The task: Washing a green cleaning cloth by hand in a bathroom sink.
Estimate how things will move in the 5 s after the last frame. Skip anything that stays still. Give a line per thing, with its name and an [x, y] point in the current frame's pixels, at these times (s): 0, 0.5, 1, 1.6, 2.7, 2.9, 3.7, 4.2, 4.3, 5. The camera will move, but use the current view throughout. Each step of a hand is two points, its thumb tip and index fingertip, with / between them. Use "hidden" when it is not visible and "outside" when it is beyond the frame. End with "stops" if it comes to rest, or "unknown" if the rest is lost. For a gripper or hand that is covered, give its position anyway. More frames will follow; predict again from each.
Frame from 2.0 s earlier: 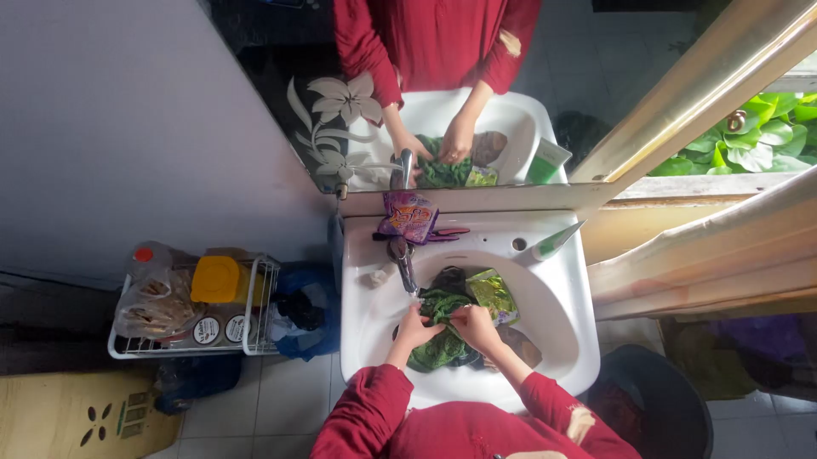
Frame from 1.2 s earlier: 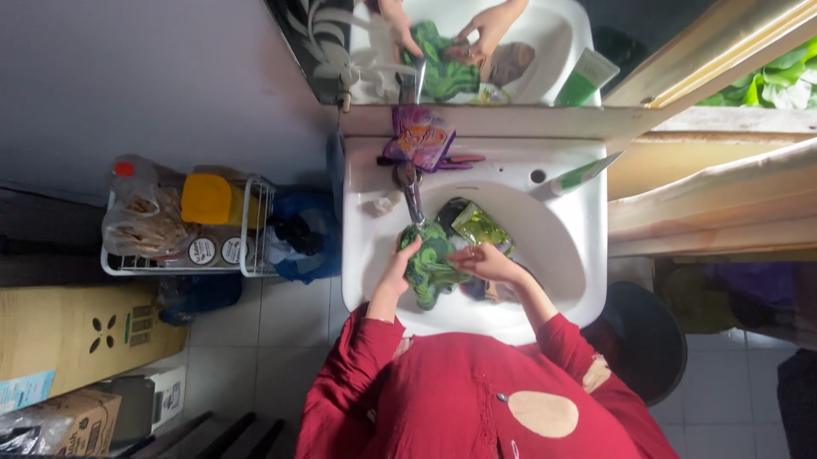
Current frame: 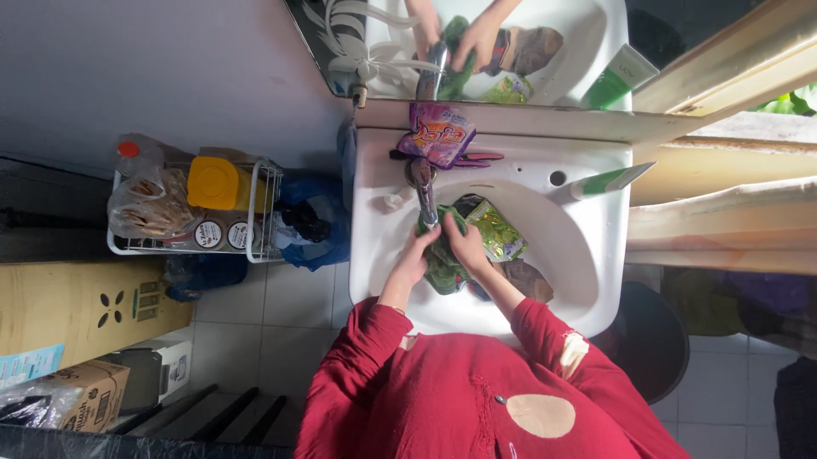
green striped cleaning cloth: [444, 255] [439, 260] [435, 270] [489, 265] [475, 253] [485, 256] [481, 270] [481, 267] [486, 257] [501, 256]
left hand: [434, 228]/[433, 218] [432, 229]/[437, 232] [440, 229]/[447, 234] [474, 271]/[476, 262] [459, 234]/[484, 241] [467, 235]/[488, 241] [471, 234]/[490, 238] [475, 238]/[491, 245] [469, 235]/[481, 237] [474, 254]/[479, 235]
right hand: [447, 217]/[447, 231] [456, 221]/[460, 207] [435, 216]/[423, 202] [505, 233]/[489, 240] [464, 253]/[472, 261] [480, 222]/[488, 236] [484, 232]/[490, 242] [505, 228]/[500, 226] [515, 241]/[510, 229] [544, 230]/[548, 218]

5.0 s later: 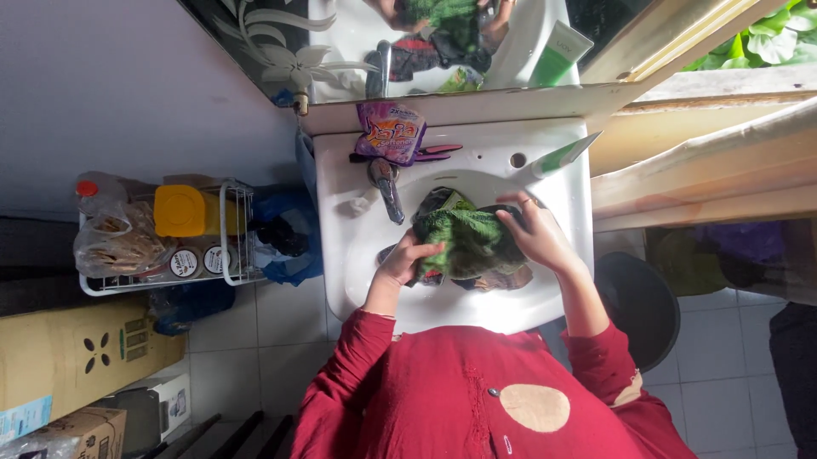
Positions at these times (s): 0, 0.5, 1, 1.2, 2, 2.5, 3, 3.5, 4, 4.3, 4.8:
left hand: [440, 246]/[444, 226] [457, 228]/[474, 232] [441, 226]/[450, 234] [451, 222]/[467, 225] [452, 224]/[475, 230] [447, 231]/[454, 210] [448, 246]/[459, 245] [444, 213]/[458, 218] [447, 228]/[462, 226] [448, 228]/[464, 230] [438, 220]/[456, 221]
right hand: [499, 212]/[503, 200] [463, 206]/[471, 229] [438, 242]/[445, 252] [460, 205]/[464, 220] [444, 226]/[453, 240] [478, 281]/[479, 267] [506, 206]/[487, 202] [448, 238]/[454, 237] [453, 207]/[465, 220] [453, 218]/[464, 227] [441, 236]/[448, 243]

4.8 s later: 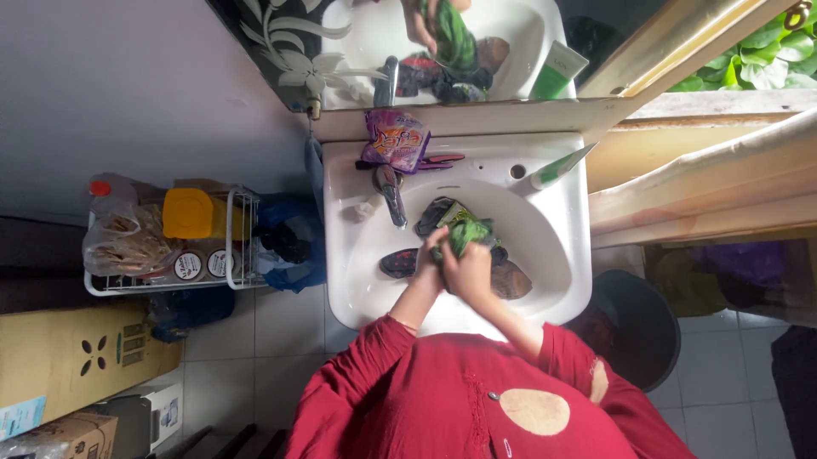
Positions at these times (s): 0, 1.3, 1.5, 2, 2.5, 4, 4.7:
green striped cleaning cloth: [465, 238] [481, 269] [487, 264] [444, 249] [471, 251] [457, 248] [468, 252]
left hand: [441, 227]/[459, 229] [478, 295]/[483, 214] [489, 277]/[488, 247] [444, 221]/[450, 214] [428, 217]/[431, 242] [450, 258]/[454, 243] [456, 235]/[468, 244]
right hand: [444, 241]/[451, 249] [473, 285]/[486, 272] [494, 272]/[489, 256] [465, 266]/[448, 245] [500, 233]/[488, 225] [491, 241]/[480, 236] [472, 216]/[476, 234]

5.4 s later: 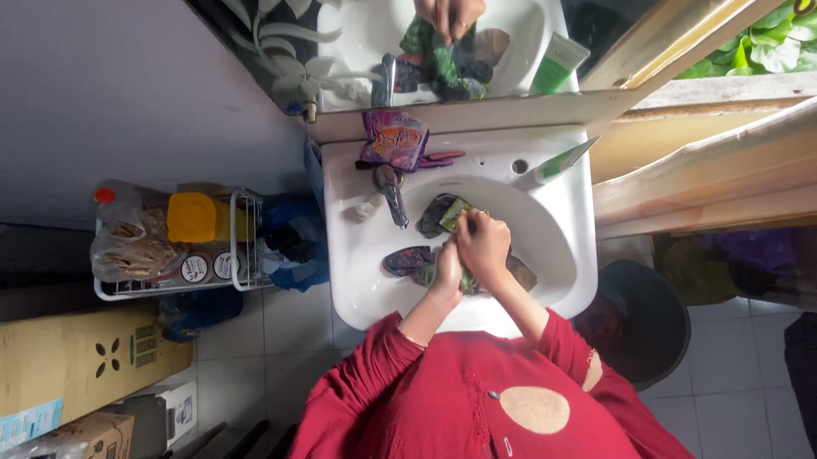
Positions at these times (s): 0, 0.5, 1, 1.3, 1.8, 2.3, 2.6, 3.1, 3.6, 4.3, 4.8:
green striped cleaning cloth: [467, 261] [463, 245] [465, 264] [466, 264] [460, 244] [463, 249] [449, 244] [477, 260] [457, 247] [473, 256] [493, 262]
left hand: [453, 232]/[468, 232] [446, 236]/[457, 247] [448, 234]/[468, 232] [452, 229]/[468, 231] [445, 222]/[458, 242] [447, 214]/[452, 206] [432, 212]/[430, 204] [467, 228]/[478, 237] [430, 205]/[456, 217] [423, 219]/[460, 225] [452, 246]/[467, 255]
right hand: [458, 218]/[463, 232] [442, 241]/[449, 238] [457, 213]/[462, 224] [466, 209]/[473, 225] [446, 235]/[460, 249] [488, 211]/[488, 220] [487, 281]/[478, 270] [480, 219]/[480, 231] [493, 280]/[472, 250] [503, 239]/[491, 240] [532, 223]/[515, 227]

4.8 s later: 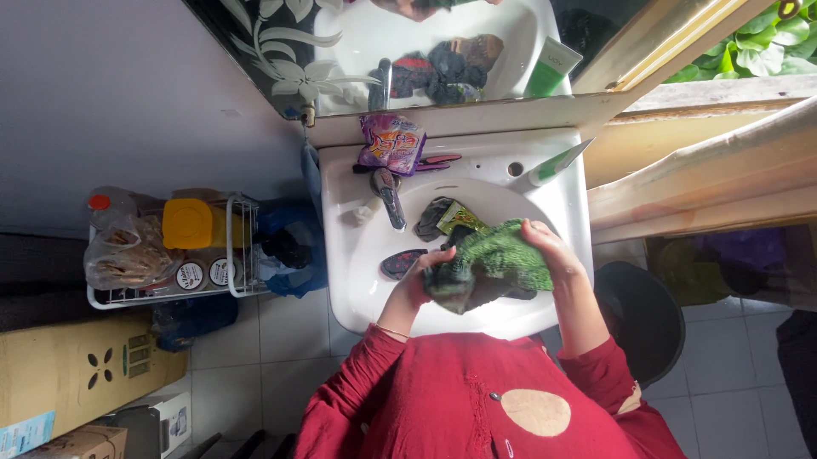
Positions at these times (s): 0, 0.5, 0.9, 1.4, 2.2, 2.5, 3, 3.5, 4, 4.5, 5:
green striped cleaning cloth: [489, 264] [474, 240] [470, 264] [462, 272] [460, 269] [461, 269] [461, 263] [464, 248] [473, 250] [448, 244] [481, 237]
left hand: [448, 249]/[463, 258] [474, 235]/[470, 226] [448, 234]/[474, 236] [446, 233]/[465, 230] [447, 235]/[465, 233] [447, 239]/[466, 235] [450, 230]/[472, 236] [438, 229]/[432, 220] [484, 268]/[468, 247] [414, 203]/[440, 198] [451, 229]/[476, 235]
right hand: [526, 225]/[510, 229] [466, 220]/[476, 236] [451, 229]/[460, 241] [453, 211]/[463, 229] [456, 221]/[464, 236] [454, 213]/[465, 229] [470, 206]/[473, 209] [492, 235]/[488, 226] [477, 246]/[483, 238] [480, 256]/[466, 248] [455, 231]/[468, 252]

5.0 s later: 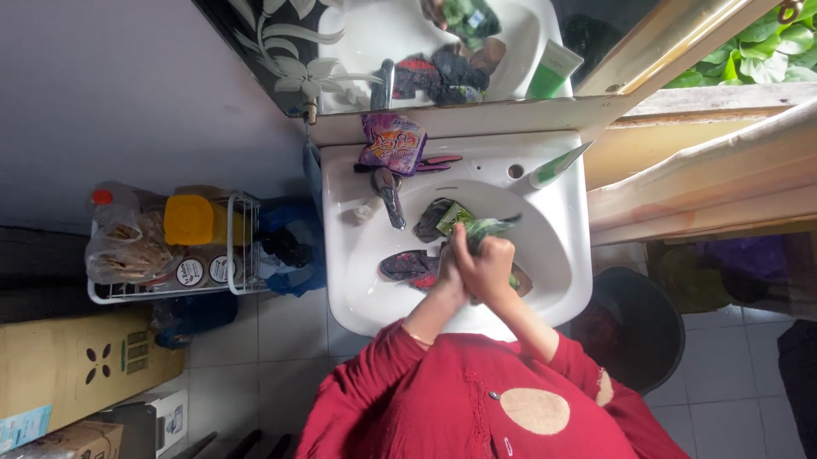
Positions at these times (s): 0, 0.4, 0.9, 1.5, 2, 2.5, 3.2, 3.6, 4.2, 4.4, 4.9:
green striped cleaning cloth: [483, 236] [468, 265] [458, 235] [474, 254] [478, 260] [493, 253] [469, 270] [466, 266] [467, 247] [473, 249] [461, 244]
left hand: [453, 228]/[478, 235] [456, 236]/[478, 232] [437, 232]/[461, 234] [452, 275]/[432, 220] [464, 243]/[468, 252] [451, 225]/[472, 230] [455, 242]/[473, 237] [452, 237]/[472, 237] [461, 239]/[448, 226] [488, 253]/[470, 220] [438, 218]/[449, 214]
right hand: [457, 229]/[470, 250] [465, 205]/[471, 223] [438, 255]/[447, 262] [487, 252]/[469, 243] [506, 276]/[513, 257] [449, 226]/[462, 243] [454, 223]/[464, 236] [461, 211]/[469, 229] [489, 227]/[479, 219] [490, 278]/[475, 252] [487, 267]/[495, 277]

